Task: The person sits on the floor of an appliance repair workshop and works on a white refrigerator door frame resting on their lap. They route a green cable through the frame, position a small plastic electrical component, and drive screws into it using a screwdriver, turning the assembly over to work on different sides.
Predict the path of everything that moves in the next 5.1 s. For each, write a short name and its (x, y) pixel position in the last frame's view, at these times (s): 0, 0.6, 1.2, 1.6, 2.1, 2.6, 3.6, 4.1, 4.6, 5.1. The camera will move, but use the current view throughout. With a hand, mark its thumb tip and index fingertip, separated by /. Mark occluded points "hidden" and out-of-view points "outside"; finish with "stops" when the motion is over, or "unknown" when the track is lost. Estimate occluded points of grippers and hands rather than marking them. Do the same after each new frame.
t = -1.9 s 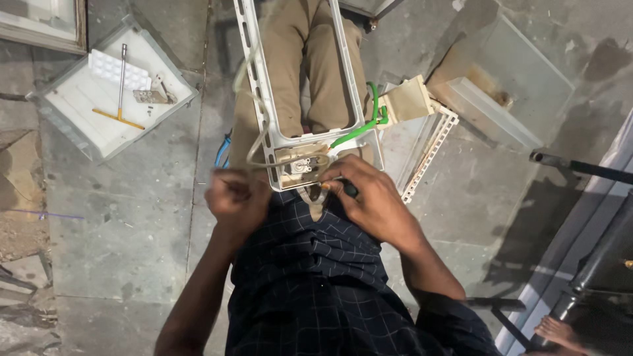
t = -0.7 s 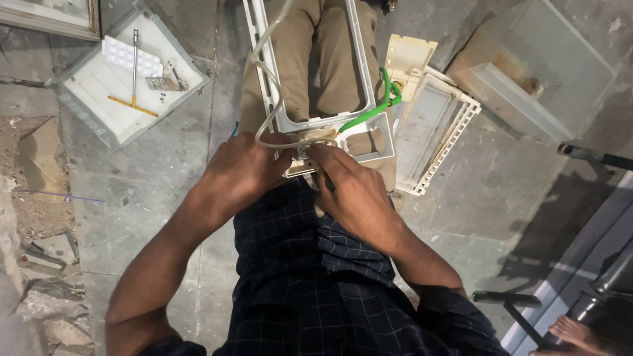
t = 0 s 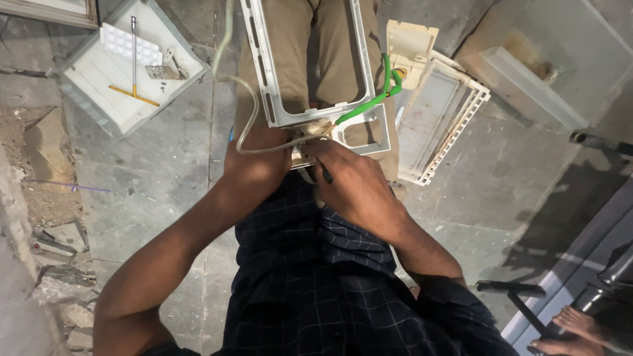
green-handled screwdriver: (325, 173) (327, 173) (327, 172) (327, 168) (323, 160) stops
small electrical component: (299, 149) (298, 151) (298, 152) (299, 147) (296, 138) stops
left hand: (289, 144)/(287, 143) (289, 149)/(287, 144) (289, 147)/(288, 141) (289, 142)/(288, 140) (282, 128)/(278, 132) (284, 133)/(280, 133) (291, 134)/(286, 127) (290, 130)/(288, 121) (289, 129)/(287, 127) (286, 130)/(281, 131)
right hand: (318, 168)/(306, 150) (319, 167)/(303, 148) (319, 167)/(305, 147) (317, 162)/(306, 144) (312, 152)/(304, 139) stops

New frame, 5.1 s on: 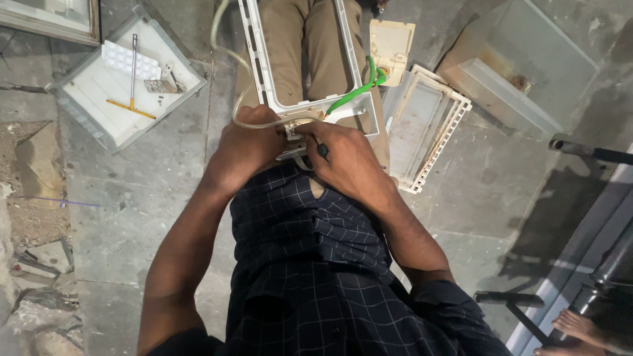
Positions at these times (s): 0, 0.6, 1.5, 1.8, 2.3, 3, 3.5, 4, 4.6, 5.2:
green-handled screwdriver: (321, 148) (322, 149) (321, 149) (322, 150) (326, 149) (337, 152) (373, 155) (344, 154) (319, 139) (313, 135)
small electrical component: (293, 133) (293, 134) (293, 137) (292, 136) (294, 138) (296, 139) stops
left hand: (282, 128)/(277, 130) (283, 132)/(280, 133) (277, 130)/(275, 128) (281, 129)/(278, 125) (283, 140)/(284, 134) (283, 151)/(280, 140) (291, 151)/(281, 142) (284, 146)/(290, 136) (286, 141)/(295, 130) (287, 142)/(296, 133)
right hand: (310, 140)/(299, 127) (311, 141)/(300, 130) (308, 140)/(299, 128) (309, 141)/(298, 128) (312, 140)/(302, 127) (320, 141)/(308, 129) (356, 139)/(350, 133) (401, 171)/(385, 165) (349, 135)/(330, 146) (337, 124)/(318, 136)

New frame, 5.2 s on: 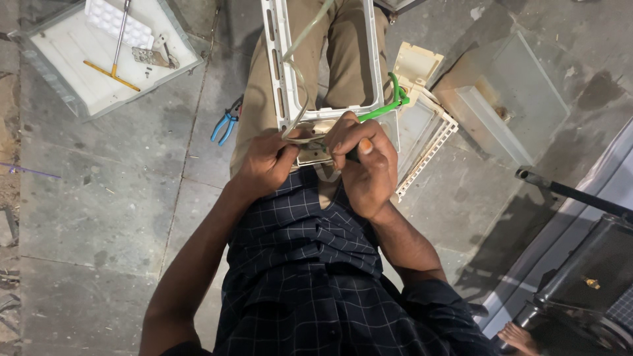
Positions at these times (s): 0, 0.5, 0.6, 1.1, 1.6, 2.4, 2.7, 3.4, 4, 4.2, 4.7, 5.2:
green-handled screwdriver: (338, 149) (337, 149) (337, 149) (337, 149) (336, 143) (328, 133) (327, 138) (324, 139) (334, 136) (335, 137) (330, 134) (321, 132)
right hand: (366, 143)/(342, 150) (366, 141)/(341, 148) (368, 142)/(343, 148) (370, 140)/(345, 147) (364, 128)/(341, 137) (353, 96)/(331, 106) (347, 117)/(329, 131) (323, 155)/(325, 144) (339, 143)/(347, 131) (339, 145)/(347, 133) (334, 138)/(340, 126) (332, 142)/(316, 110)

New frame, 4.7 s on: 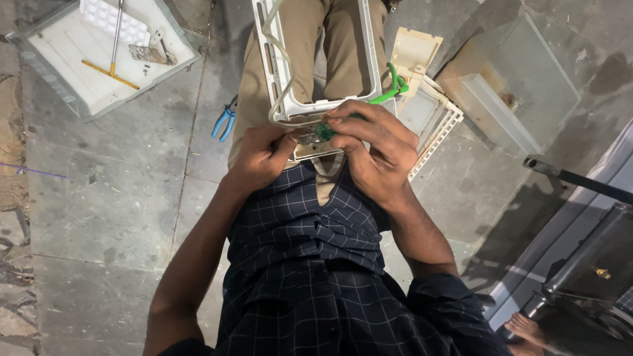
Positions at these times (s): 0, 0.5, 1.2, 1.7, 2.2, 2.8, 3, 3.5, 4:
white plastic refrigerator frame with cables: (320, 64) (320, 65) (320, 63) (319, 65) (319, 62) (317, 56) (315, 44) (314, 27) (316, 37)
green-handled screwdriver: (325, 130) (315, 128) (312, 138) (313, 136) (314, 134) (304, 141) (305, 140) (306, 140) (305, 126)
right hand: (329, 134)/(335, 121) (327, 138)/(309, 106) (317, 154)/(308, 124) (304, 158)/(296, 144) (296, 158)/(287, 130) (310, 148)/(293, 127) (320, 146)/(293, 131) (318, 148)/(295, 126) (313, 134)/(291, 114)

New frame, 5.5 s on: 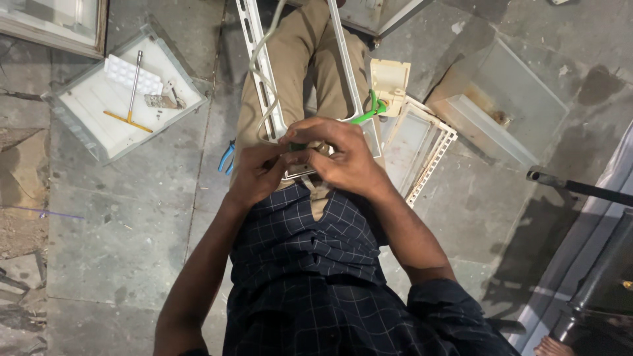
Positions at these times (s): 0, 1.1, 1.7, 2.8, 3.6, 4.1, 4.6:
white plastic refrigerator frame with cables: (303, 82) (303, 77) (304, 82) (301, 65) (303, 71) (305, 73) (304, 67)
left hand: (288, 155)/(291, 150) (288, 157)/(290, 153) (289, 157)/(292, 160) (290, 156)/(290, 152) (288, 159)/(289, 159) (293, 162)/(297, 161) (292, 163)/(286, 164)
right hand: (306, 148)/(292, 136) (294, 151)/(279, 136) (293, 154)/(287, 131) (293, 163)/(273, 155) (250, 135)/(289, 153) (282, 146)/(314, 154) (294, 112)/(288, 152)

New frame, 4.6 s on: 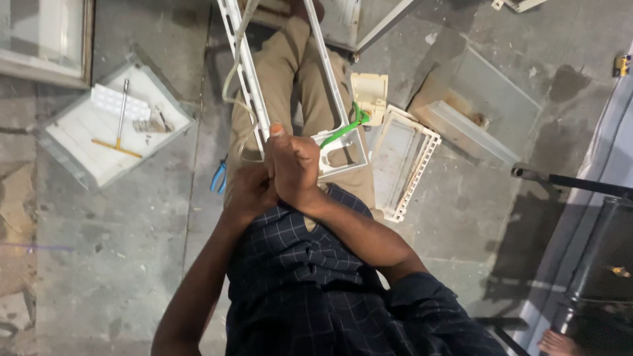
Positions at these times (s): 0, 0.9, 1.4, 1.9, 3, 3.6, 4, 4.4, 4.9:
left hand: (283, 178)/(278, 179) (281, 172)/(281, 171) (287, 177)/(283, 163) (290, 165)/(290, 157) (287, 173)/(283, 161) (285, 170)/(280, 158) (285, 171)/(279, 161) (284, 180)/(267, 159) (268, 170)/(267, 169)
right hand: (281, 130)/(278, 168) (248, 136)/(277, 173) (249, 140)/(269, 174) (249, 177)/(285, 174) (253, 146)/(269, 173) (244, 182)/(275, 185) (275, 142)/(279, 174) (254, 134)/(264, 167) (261, 156)/(283, 166)

